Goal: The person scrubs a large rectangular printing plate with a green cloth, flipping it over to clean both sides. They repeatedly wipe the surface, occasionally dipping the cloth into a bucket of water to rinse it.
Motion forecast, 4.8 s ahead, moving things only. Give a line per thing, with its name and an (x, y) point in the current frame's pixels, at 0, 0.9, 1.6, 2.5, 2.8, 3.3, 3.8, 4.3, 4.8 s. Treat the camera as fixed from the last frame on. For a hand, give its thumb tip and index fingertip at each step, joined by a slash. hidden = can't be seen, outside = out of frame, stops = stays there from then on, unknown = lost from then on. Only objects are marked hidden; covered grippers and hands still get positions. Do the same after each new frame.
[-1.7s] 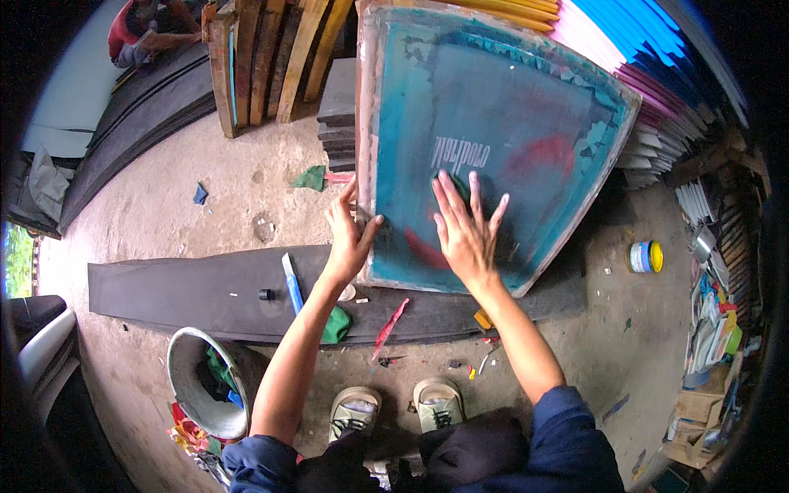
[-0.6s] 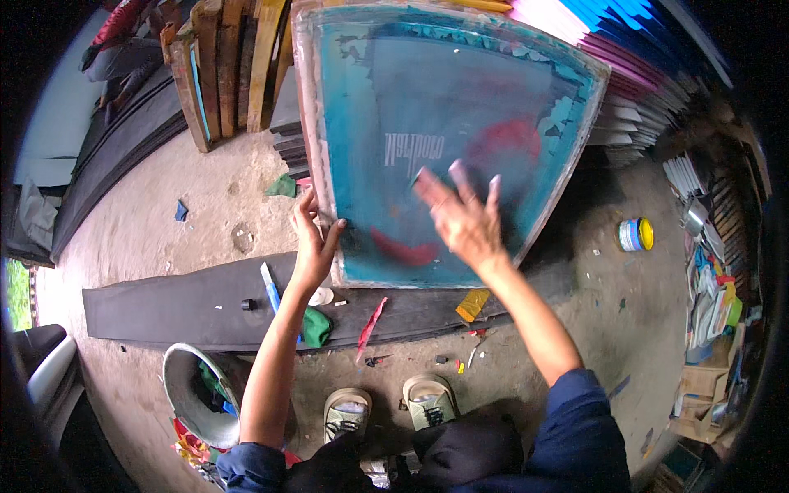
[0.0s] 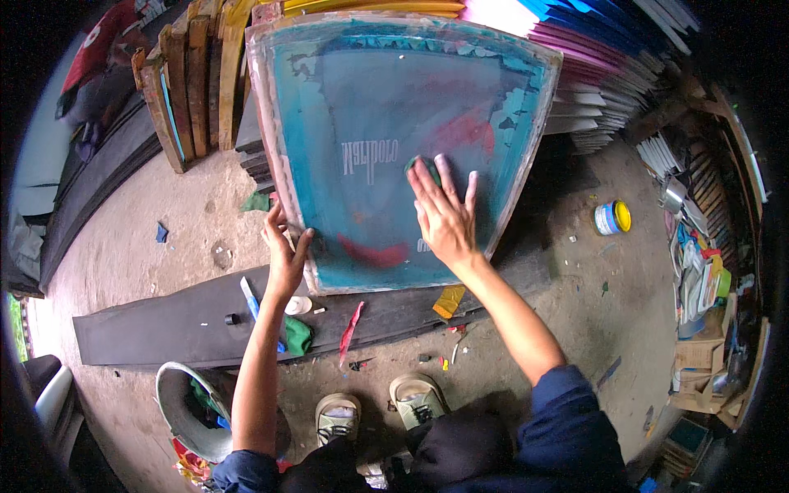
dark green cloth: (423, 168) (461, 153) (388, 167) (359, 100) (361, 159) (365, 241) (368, 299) stops
bright green cloth: (296, 335) (296, 335) (296, 335) (296, 335) (296, 335) (303, 335) (410, 205) (406, 153) (382, 147)
left hand: (309, 231)/(278, 201) (307, 230)/(276, 201) (312, 231)/(281, 200) (319, 229)/(286, 198) (291, 265)/(284, 241) (300, 325)/(288, 315) (290, 289)/(277, 271) (316, 229)/(281, 194) (315, 226)/(283, 191)
right hand: (432, 188)/(426, 156) (455, 180)/(458, 145) (396, 198)/(385, 167) (369, 148)/(341, 120) (379, 301)/(356, 288) (345, 313)/(335, 300) (418, 195)/(426, 186) (384, 182)/(374, 147) (399, 186)/(369, 168)

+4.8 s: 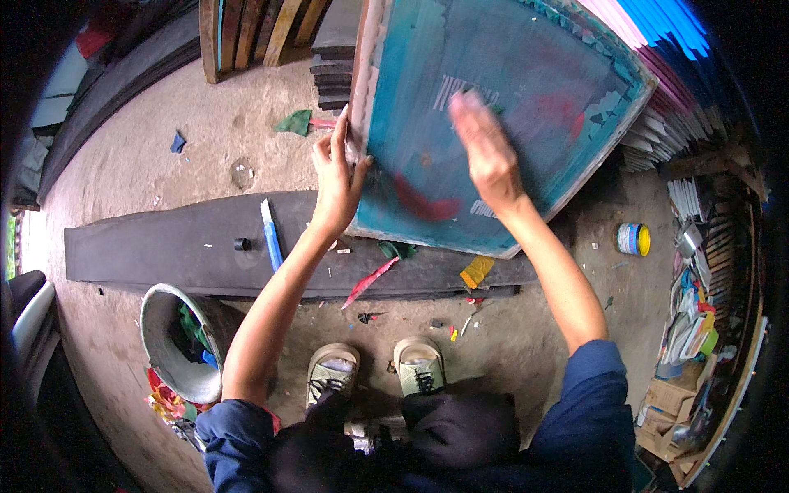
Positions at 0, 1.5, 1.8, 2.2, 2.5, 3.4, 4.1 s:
bright green cloth: (472, 96) hidden (451, 51) (468, 42) (471, 26) (432, 148) (553, 86)
right hand: (472, 141)/(451, 113) (411, 156)/(404, 120) (426, 103)/(423, 57) (441, 91)/(440, 45) (470, 67)/(462, 43) (448, 146)/(441, 141) (538, 86)/(543, 82)

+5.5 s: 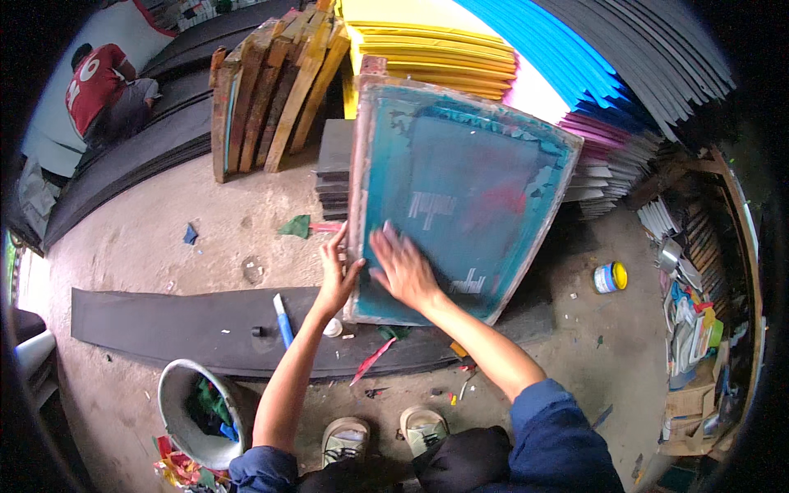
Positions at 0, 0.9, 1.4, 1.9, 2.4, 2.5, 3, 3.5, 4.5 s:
dark green cloth: (394, 332) (394, 332) (394, 332) (394, 332) (394, 332) (394, 332) (394, 332) (394, 332) (369, 319)
bright green cloth: hidden hidden (451, 208) (391, 288) (464, 236) (436, 271) (365, 337) (339, 360) (332, 364)
left hand: (361, 264)/(342, 228) (352, 261)/(332, 227) (354, 260)/(335, 227) (355, 263)/(336, 228) (342, 287)/(342, 259) (350, 292)/(348, 258) (337, 327)/(333, 311) (323, 357)/(322, 347) (344, 341)/(333, 321)
right hand: (381, 268)/(382, 231) (432, 233)/(465, 202) (421, 248)/(446, 206) (406, 301)/(388, 285) (466, 223)/(463, 206) (454, 250)/(453, 230) (424, 294)/(420, 286) (385, 334)/(394, 320) (368, 310)/(364, 307)

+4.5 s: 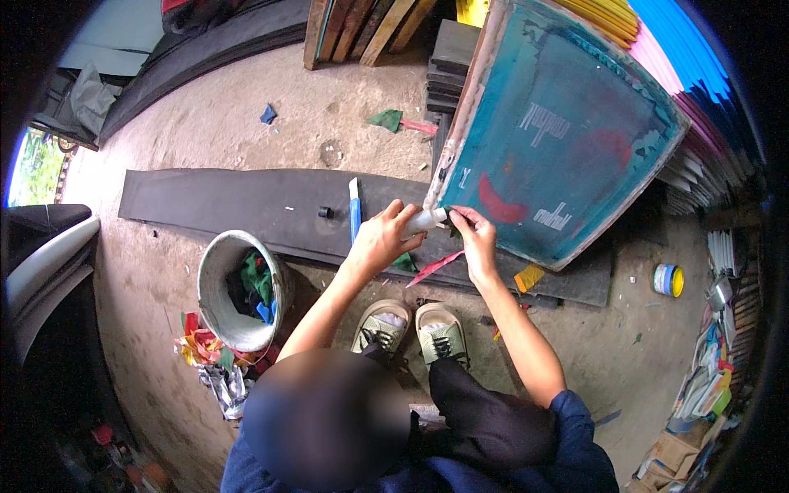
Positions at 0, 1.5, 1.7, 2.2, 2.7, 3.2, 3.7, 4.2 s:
dark green cloth: (451, 223) (567, 126) (560, 134) (542, 151) hidden hidden hidden hidden
small white plastic bottle: (423, 221) (403, 223) stops
left hand: (420, 238)/(414, 214) (448, 174)/(443, 138) (448, 178)/(441, 135) (443, 177)/(438, 130) stops
right hand: (452, 214)/(448, 210) (534, 140)/(525, 117) (531, 151)/(516, 125) (507, 171)/(513, 131) (487, 187)/(497, 146) (488, 201)/(497, 162) (545, 162)/(550, 132) (565, 142)/(606, 128)

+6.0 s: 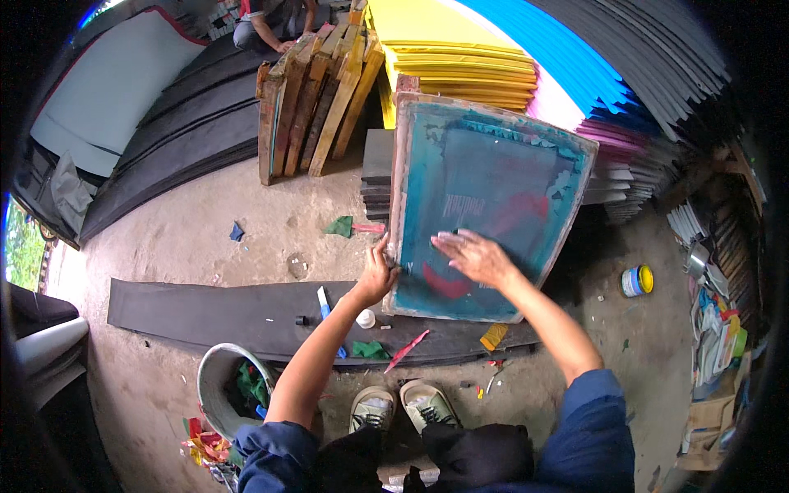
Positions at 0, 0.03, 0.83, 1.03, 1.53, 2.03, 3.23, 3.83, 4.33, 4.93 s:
dark green cloth: hidden hidden hidden hidden hidden hidden (492, 264) (425, 320) (426, 323) (427, 327)
bright green cloth: (370, 350) (370, 350) (370, 350) (370, 350) (370, 350) (370, 350) (370, 350) (370, 350) (397, 343) (479, 150)
left hand: (398, 272)/(384, 238) (398, 271)/(383, 236) (389, 265)/(376, 232) (388, 268)/(377, 234) (389, 268)/(376, 235) (387, 264)/(374, 232) (392, 269)/(379, 236) (363, 343)/(357, 331) (377, 345)/(371, 338) (390, 254)/(384, 239)
right hand: (451, 271)/(437, 242) (451, 259)/(440, 229) (485, 253)/(492, 222) (510, 226)/(533, 204) (534, 239)/(538, 211) (534, 242)/(539, 215) (476, 280)/(472, 256) (434, 323)/(426, 308) (393, 337)/(390, 329) (481, 166)/(482, 155)

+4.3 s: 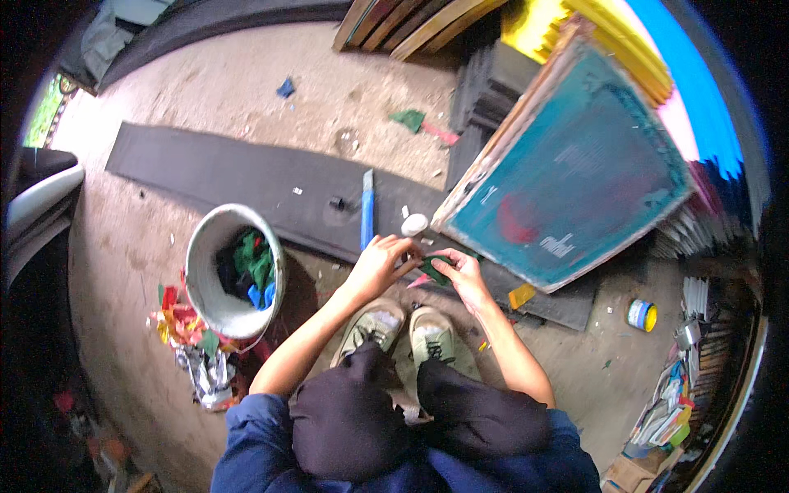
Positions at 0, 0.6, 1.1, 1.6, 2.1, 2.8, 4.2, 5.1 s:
bright green cloth: (435, 267) (608, 122) (554, 157) (541, 187) (569, 149) (527, 172) (622, 151) (587, 134)
left hand: (417, 263)/(412, 252) (467, 171)/(466, 154) (475, 172)/(476, 134) (473, 172)/(479, 134) (473, 173)/(478, 135) (468, 171)/(474, 135) (463, 170)/(472, 133) (454, 178)/(469, 134)
right hand: (437, 259)/(434, 249) (602, 136)/(608, 127) (526, 179)/(540, 146) (537, 200)/(538, 185) (568, 166)/(574, 151) (546, 175)/(540, 166) (609, 161)/(613, 155) (582, 152)/(581, 141)

